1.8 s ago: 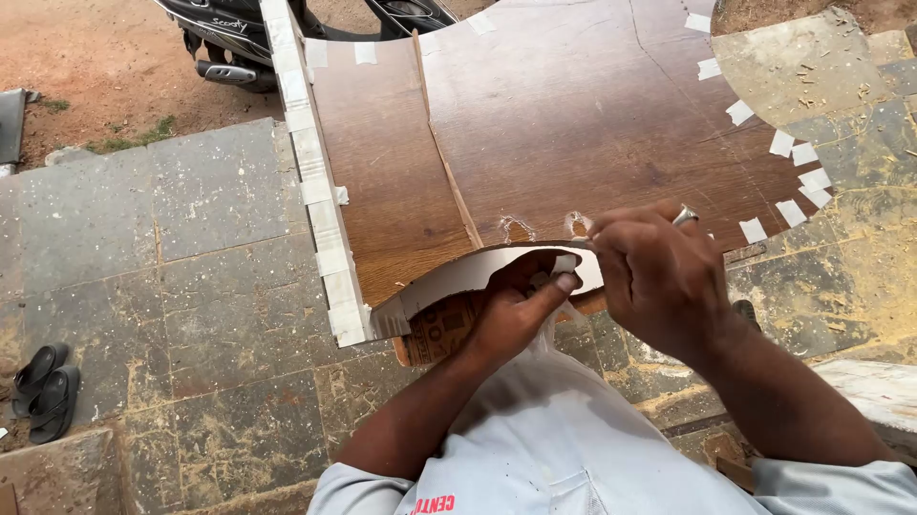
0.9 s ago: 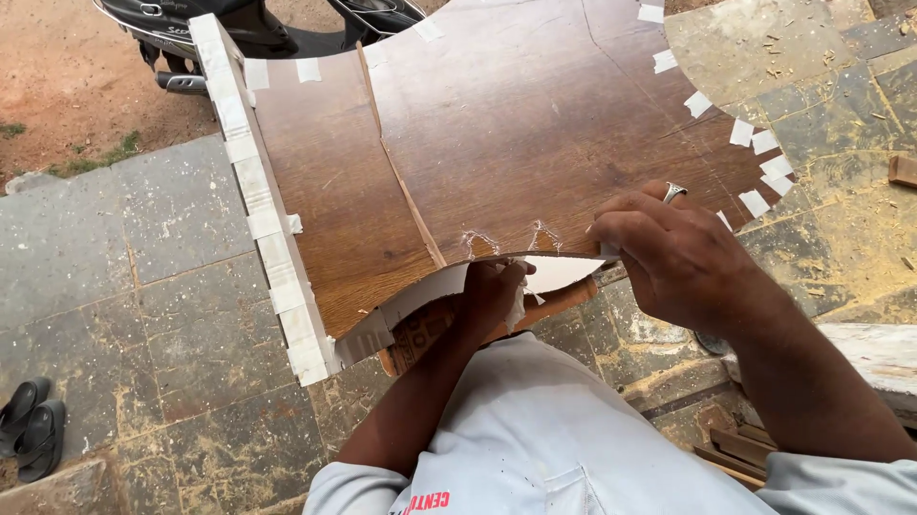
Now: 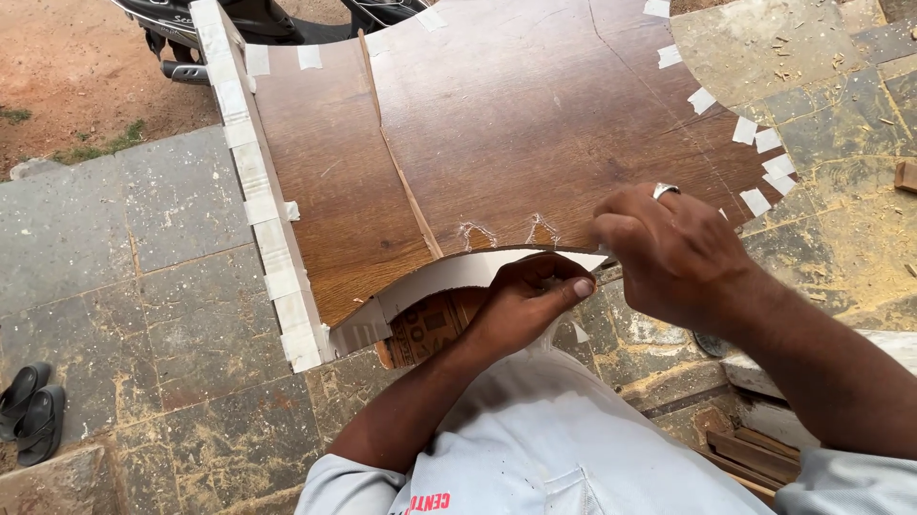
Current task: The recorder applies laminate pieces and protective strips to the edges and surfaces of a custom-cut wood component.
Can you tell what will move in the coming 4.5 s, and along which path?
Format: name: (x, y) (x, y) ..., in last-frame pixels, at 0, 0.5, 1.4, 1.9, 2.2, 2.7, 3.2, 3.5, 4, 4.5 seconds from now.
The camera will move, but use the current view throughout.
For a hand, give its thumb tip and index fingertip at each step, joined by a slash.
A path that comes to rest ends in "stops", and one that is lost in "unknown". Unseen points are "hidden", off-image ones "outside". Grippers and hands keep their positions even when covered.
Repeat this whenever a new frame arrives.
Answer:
crumpled wad of white tape: (546, 335) (573, 307) hidden hidden (649, 313) (608, 296) (634, 317) hidden hidden hidden
white masking tape piece: (603, 250) (640, 281) hidden hidden hidden hidden hidden hidden hidden hidden
white masking tape piece: (679, 241) (679, 241) (702, 230) (705, 251) (691, 290) hidden hidden hidden hidden hidden
white masking tape piece: (729, 220) (729, 220) (729, 220) (729, 220) (729, 220) (729, 230) (730, 242) (733, 228) (737, 208) (740, 192)
left hand: (591, 291)/(587, 286) (595, 271)/(603, 266) (634, 271)/(623, 290) (662, 279)/(652, 282) (684, 271)/(681, 260) (609, 262)/(611, 256) (639, 274)/(620, 310) (666, 275)/(636, 313) (697, 265)/(675, 282) (699, 260)/(668, 280)
right hand: (623, 222)/(611, 228) (648, 289)/(668, 295) (706, 242)/(715, 232) (720, 239)/(726, 248) (682, 292)/(717, 296) (726, 231)/(729, 223) (748, 244)/(758, 235) (737, 243)/(729, 240) (749, 216)/(726, 198) (750, 193)/(746, 182)

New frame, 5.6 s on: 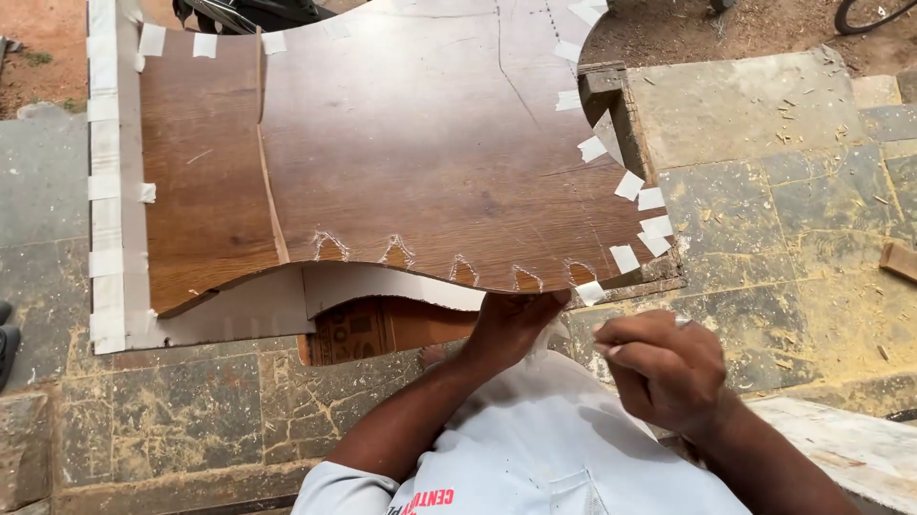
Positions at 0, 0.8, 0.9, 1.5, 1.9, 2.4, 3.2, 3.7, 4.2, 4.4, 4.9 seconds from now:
crumpled wad of white tape: (549, 332) (552, 323) (532, 315) (537, 325) (541, 350) (557, 346) (589, 339) (535, 315) (538, 350) (533, 348) (588, 344)
white masking tape piece: (625, 257) (625, 257) (625, 257) (589, 246) (591, 264) (602, 278) (601, 287) hidden hidden hidden hidden
white masking tape piece: (629, 186) (629, 186) (629, 186) (629, 186) (629, 186) (629, 186) (629, 186) (629, 186) (654, 190) (664, 192) (688, 196)
left hand: (562, 289)/(564, 297) (561, 290)/(556, 302) (537, 283)/(536, 299) (534, 308)/(533, 312) (552, 315)/(566, 317) (578, 320)/(575, 316) (590, 301)/(601, 288) (543, 293)/(539, 305) (549, 312)/(550, 327) (548, 315)/(545, 303) (592, 299)/(569, 322)
right hand: (598, 342)/(612, 352) (598, 324)/(611, 329) (630, 292)/(641, 295) (614, 254)/(610, 251) (598, 254)/(589, 251) (628, 276)/(625, 282) (605, 305)/(642, 325) (655, 252)/(668, 248) (629, 214)/(612, 208) (637, 226)/(618, 219) (640, 200)/(636, 194)

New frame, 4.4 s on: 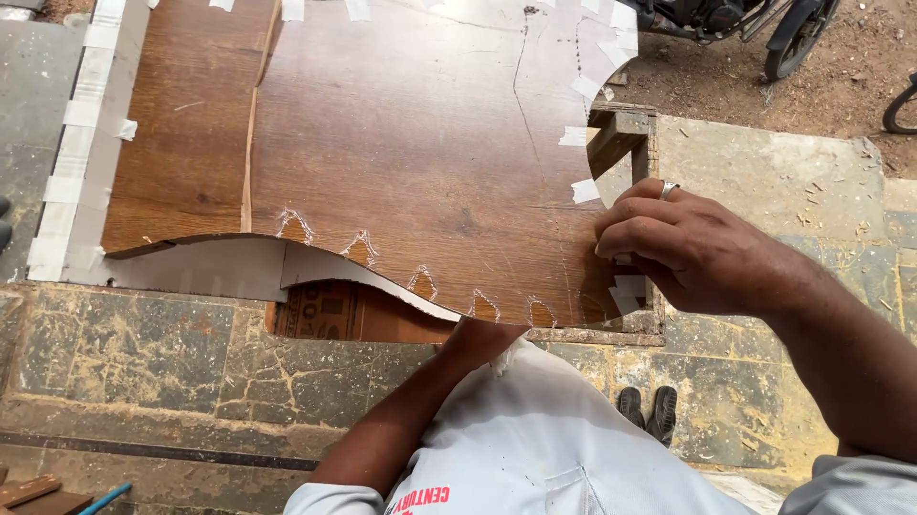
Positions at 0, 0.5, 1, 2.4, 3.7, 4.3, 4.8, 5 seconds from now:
crumpled wad of white tape: (504, 356) (559, 363) (599, 367) (600, 342) (603, 349) (605, 347) (613, 303) (608, 307)
white masking tape piece: (620, 232) (620, 232) (620, 232) hidden (630, 254) (618, 249) (603, 242) (606, 238)
white masking tape piece: (616, 224) (643, 234) (688, 230) hidden hidden hidden hidden hidden
left hand: (526, 327)/(525, 314) (571, 319)/(545, 337) (603, 313)/(589, 311) (587, 302)/(595, 295) (590, 306)/(597, 298) (591, 304)/(598, 299) (612, 263)/(603, 271) (589, 266)/(595, 258)
right hand: (621, 256)/(602, 245) (626, 230)/(622, 224) (638, 214)/(642, 228) (636, 252)/(617, 261) (644, 258)/(643, 252) (632, 231)/(631, 250) (630, 263)/(662, 261) (642, 262)/(664, 259)

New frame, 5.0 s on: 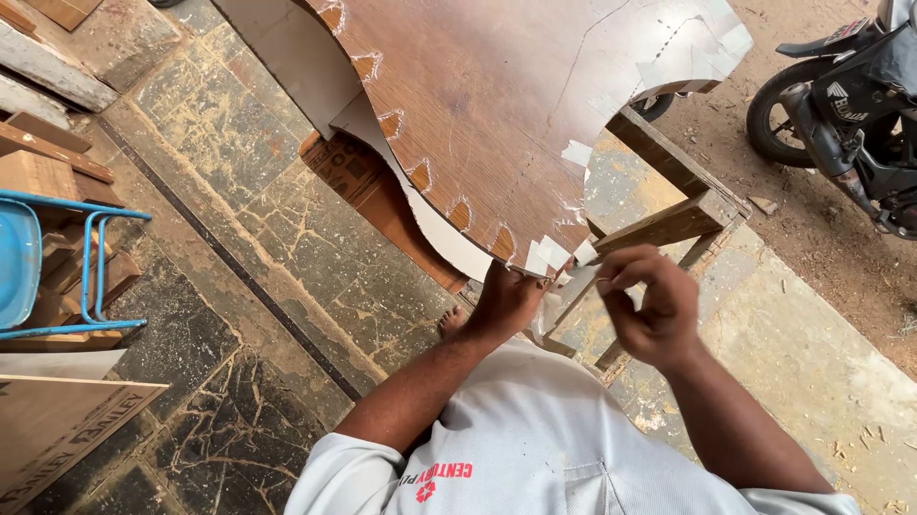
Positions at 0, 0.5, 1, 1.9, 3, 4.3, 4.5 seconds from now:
crumpled wad of white tape: (546, 310) (544, 307) (534, 311) (523, 330) hidden (528, 295) (527, 294)
white masking tape piece: (537, 259) (537, 259) (537, 259) (537, 259) (537, 259) (537, 259) (548, 236)
white masking tape piece: (555, 252) (555, 252) (555, 252) (528, 235) (529, 234) (562, 248) hidden
left hand: (553, 264)/(566, 265) (565, 269)/(555, 270) (537, 271)/(549, 276) (544, 293)/(542, 283) (546, 295)/(544, 287) (530, 249)/(531, 266) (530, 262)/(523, 249)
right hand: (592, 282)/(606, 286) (562, 251)/(572, 230) (577, 227)/(583, 216) (561, 230)/(556, 228) (561, 231)/(564, 214) (594, 246)/(605, 236) (571, 241)/(569, 227)

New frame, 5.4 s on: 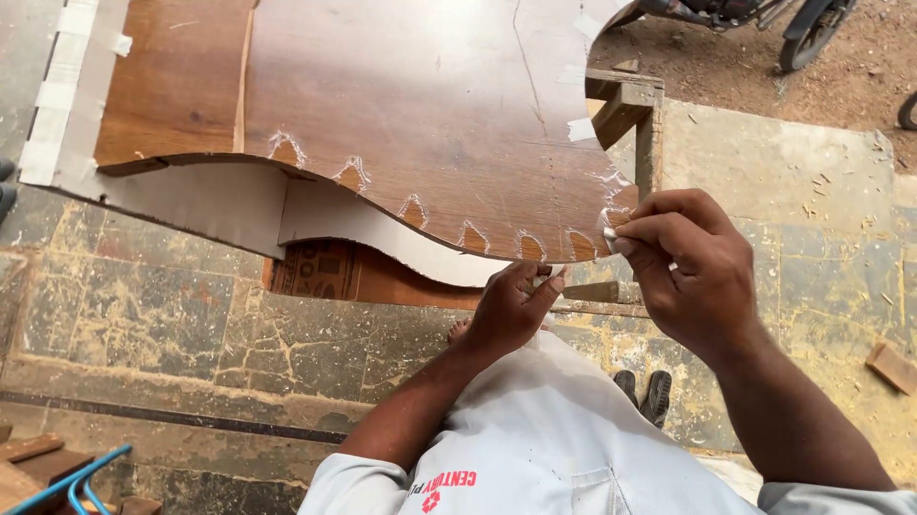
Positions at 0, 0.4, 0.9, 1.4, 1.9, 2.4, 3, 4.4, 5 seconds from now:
crumpled wad of white tape: (543, 317) (537, 326) (557, 289) (576, 306) (590, 320) hidden hidden (656, 261) (647, 266)
white masking tape piece: (610, 237) (626, 280) (579, 275) hidden hidden hidden hidden hidden hidden
white masking tape piece: (580, 130) (580, 130) (580, 130) (580, 130) (580, 130) (580, 130) (580, 130) (528, 125) (545, 119)
left hand: (560, 281)/(551, 275) (560, 277)/(562, 281) (557, 275)/(552, 283) (573, 276)/(580, 280) (586, 283)/(588, 264) (607, 275)/(624, 273) (749, 226)/(748, 207) (630, 242)/(620, 242) (618, 247)/(608, 247)
right hand: (618, 238)/(623, 231) (615, 284)/(621, 282) (597, 278)/(591, 266) (629, 271)/(607, 266) (609, 289)/(602, 276) (625, 301)/(622, 279) (789, 259)/(762, 243) (561, 95)/(564, 107) (565, 95)/(566, 98)

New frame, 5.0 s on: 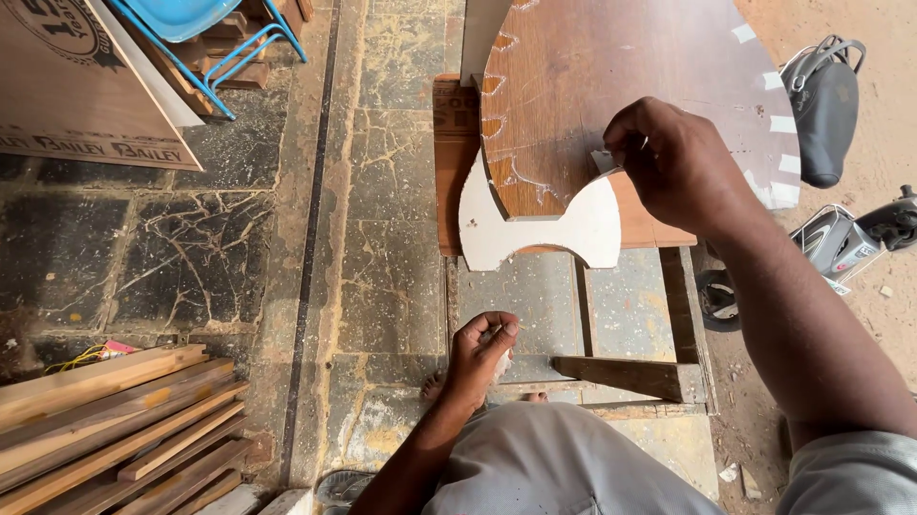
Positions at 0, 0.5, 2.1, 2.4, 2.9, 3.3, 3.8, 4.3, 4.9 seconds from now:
crumpled wad of white tape: (502, 365) (515, 393) hidden hidden outside (328, 77) (341, 148) (332, 143) (348, 120)
white masking tape piece: (603, 160) (613, 182) hidden hidden hidden outside outside (258, 10) (253, 36)
left hand: (515, 327)/(516, 323) (528, 354)/(531, 350) unknown
right hand: (621, 147)/(615, 139) (629, 176)/(618, 172) unknown

